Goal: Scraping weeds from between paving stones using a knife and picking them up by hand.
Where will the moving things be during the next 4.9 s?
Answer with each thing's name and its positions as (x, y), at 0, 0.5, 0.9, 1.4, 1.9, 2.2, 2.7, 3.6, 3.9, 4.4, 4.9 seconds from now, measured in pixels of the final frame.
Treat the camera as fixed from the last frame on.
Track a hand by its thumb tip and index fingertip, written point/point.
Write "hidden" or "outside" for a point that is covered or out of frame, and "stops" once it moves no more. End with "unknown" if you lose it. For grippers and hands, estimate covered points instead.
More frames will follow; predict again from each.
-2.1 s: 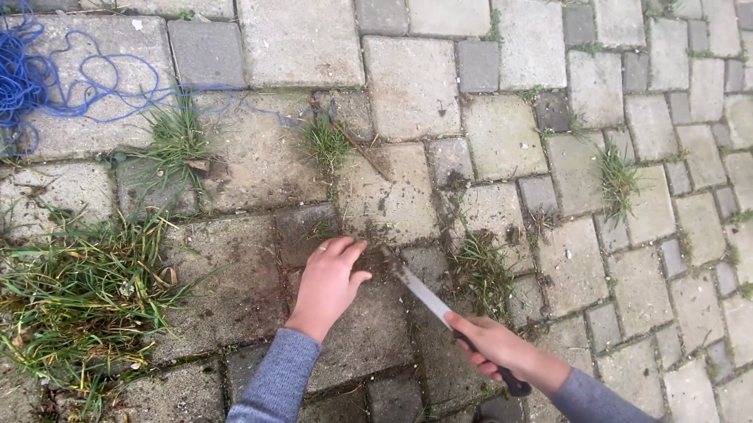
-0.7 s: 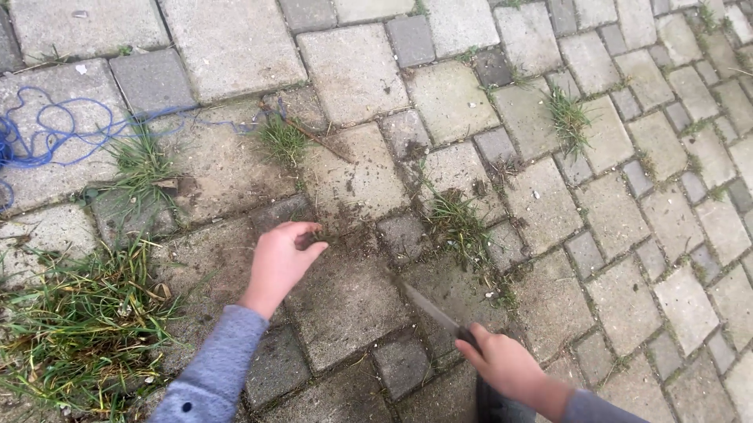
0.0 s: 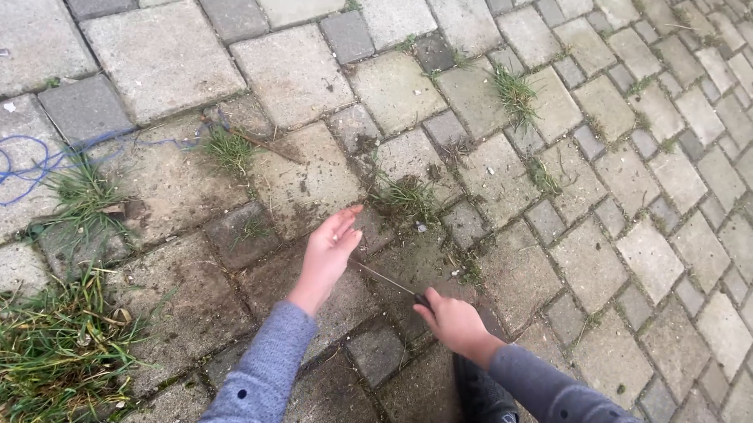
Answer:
long knife with black handle: (402, 289) (454, 275) (470, 256) (455, 266) (441, 206) (449, 192) (437, 187) (507, 322) (483, 309) (504, 320) (398, 216)
loose clump of weeds with soil: (408, 197) (408, 197) (408, 197) (408, 197) (472, 159) (474, 167) (468, 160) stops
left hand: (360, 235)/(359, 206) (376, 246)/(377, 230) (401, 241)/(418, 226) (390, 234)/(396, 231) (350, 234)/(343, 226) (321, 247)/(316, 239) (309, 257)/(306, 244) (409, 301)/(405, 289) (400, 311)/(398, 295) (354, 308)/(350, 292) (268, 290)/(245, 261)
right hand: (417, 307)/(428, 309) (461, 295)/(465, 299) (474, 274)/(480, 287) (471, 288)/(485, 297) (441, 232)/(449, 238) (441, 218)/(453, 224) (430, 215)/(441, 219) (510, 350)/(519, 355) (488, 344)/(493, 341) (511, 348)/(515, 346) (410, 236)/(417, 231)

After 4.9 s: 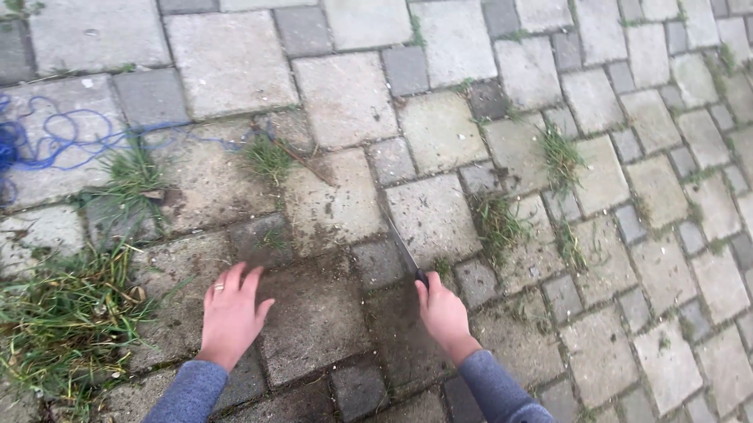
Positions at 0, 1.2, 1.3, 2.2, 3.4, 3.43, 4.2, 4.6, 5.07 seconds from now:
long knife with black handle: (412, 260) (424, 231) (418, 218) (239, 255) (188, 228) (186, 223) (184, 229) (193, 241) (175, 229)
left hand: (271, 301)/(258, 268) (118, 239)/(151, 212) (139, 233)/(163, 196) (157, 231)/(162, 238) (84, 198)/(88, 189) (82, 198)/(85, 188) (64, 204)/(67, 195) (60, 206)/(62, 197) (58, 200)/(65, 194)
right hand: (419, 283)/(427, 279) (435, 245)/(449, 240) (430, 232)/(446, 235) (240, 276)/(255, 274) (172, 236)/(205, 238) (169, 234)/(202, 236) (167, 235)/(201, 235) (188, 253)/(179, 276) (174, 240)/(169, 267)

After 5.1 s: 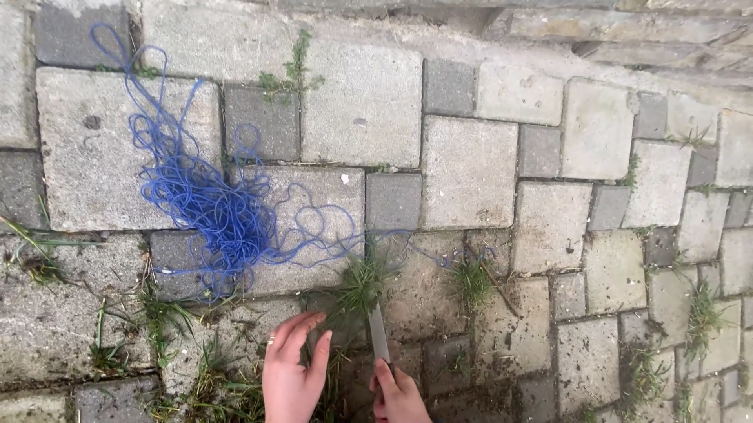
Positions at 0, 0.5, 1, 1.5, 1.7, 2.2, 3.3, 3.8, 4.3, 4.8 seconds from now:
long knife with black handle: (380, 341) (476, 335) (449, 356) (414, 362) (402, 360) (388, 351) (421, 341) (450, 357) (438, 365) (411, 355)
tuft of long green grass: (362, 283) (368, 278) (376, 273) (377, 274) (360, 311) (355, 308) (355, 308) (344, 284) (356, 296) (264, 303)
left hand: (327, 333)/(322, 316) (384, 333)/(383, 304) (349, 310)/(360, 304) (348, 303)/(359, 302) (332, 340)/(355, 328) (336, 325)/(325, 296) (305, 337)/(287, 311) (336, 303)/(354, 277) (371, 306)/(373, 300) (278, 319)/(273, 314)
right hand: (381, 356)/(377, 388) (470, 351)/(467, 368) (449, 382)/(445, 400) (422, 396)/(428, 396) (416, 387)/(419, 386) (396, 377)/(400, 392) (419, 333)/(413, 363) (453, 369)/(445, 400) (440, 375)/(436, 407) (422, 385)/(428, 386)

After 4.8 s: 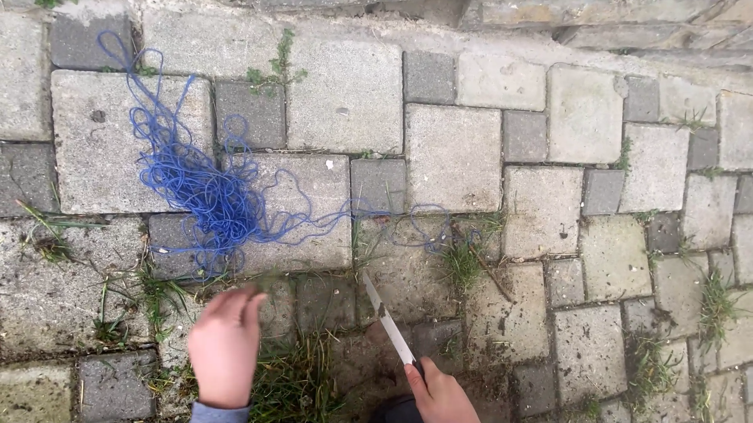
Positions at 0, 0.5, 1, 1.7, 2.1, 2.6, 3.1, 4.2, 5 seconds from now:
long knife with black handle: (398, 338) (375, 319) (385, 307) (405, 302) (399, 318) (441, 318) (422, 328) (396, 320) (360, 275)
tuft of long green grass: (253, 286) (216, 281) stops
left hand: (261, 295)/(257, 291) (279, 294)/(264, 275) (283, 293)/(272, 276) (292, 298)/(282, 279) (333, 282)/(329, 269) (361, 240)/(353, 230) (368, 320)/(359, 321) (242, 310)/(250, 296) (335, 347)/(326, 338)
right hand: (407, 366)/(416, 370) (374, 337)/(384, 349) (393, 322)/(404, 348) (414, 310)/(420, 344) (408, 339)/(413, 375) (446, 340)/(445, 376) (430, 350)/(436, 385) (396, 351)/(404, 353) (385, 284)/(399, 274)

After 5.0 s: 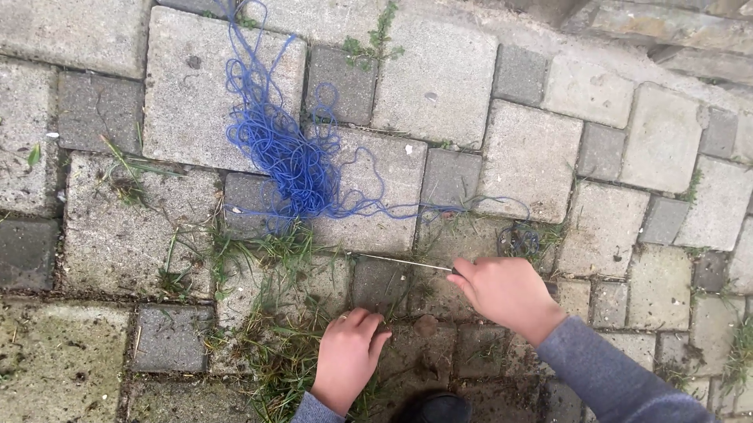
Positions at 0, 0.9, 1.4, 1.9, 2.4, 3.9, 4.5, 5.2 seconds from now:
long knife with black handle: (424, 266) (417, 264) (422, 256) (418, 254) (421, 255) (482, 322) (493, 330) (621, 366)
left hand: (389, 332)/(379, 322) (389, 325)/(383, 316) (380, 324)/(376, 316) (388, 328)/(382, 318) (388, 331)/(382, 319) (350, 260)/(352, 249) (336, 256)/(334, 249) (472, 295)/(475, 284)
right hand: (452, 278)/(463, 271) (444, 274)/(452, 262) (444, 260)/(465, 262) (438, 256)/(467, 269) (438, 257)/(475, 274) (486, 337)/(484, 378) (497, 348)/(493, 388) (607, 374)/(587, 384)

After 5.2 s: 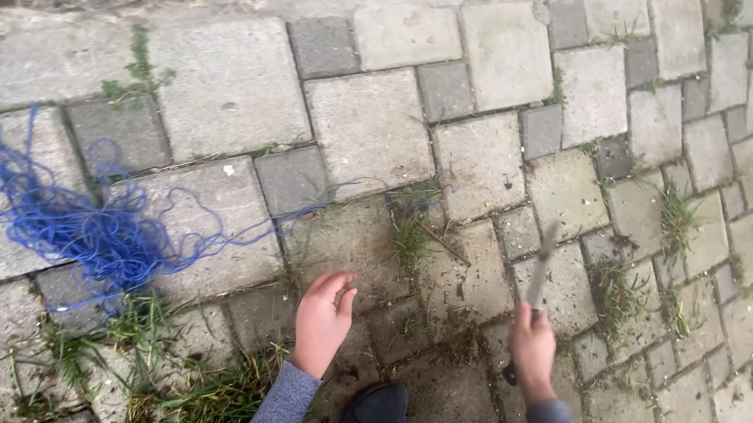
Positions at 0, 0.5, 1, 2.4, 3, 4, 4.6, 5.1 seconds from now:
long knife with black handle: (535, 291) (533, 288) (535, 247) (457, 306) (441, 320) (443, 320) (499, 256) (426, 315)
thin brown stick: (444, 243) (444, 243) (582, 189) (628, 160) stops
left hand: (351, 289)/(355, 276) (385, 259)/(387, 248) (388, 242)/(390, 229) (378, 257)/(375, 245) (385, 245)/(382, 229) (385, 248)/(383, 230) (376, 247)/(372, 231) (369, 235)/(365, 221)
right hand: (523, 306)/(512, 321) (525, 300)/(517, 316) (518, 261)/(518, 280) (464, 317)/(475, 339) (442, 331)/(452, 356) (442, 327)/(452, 355) (485, 261)/(519, 269) (418, 311)/(432, 348)

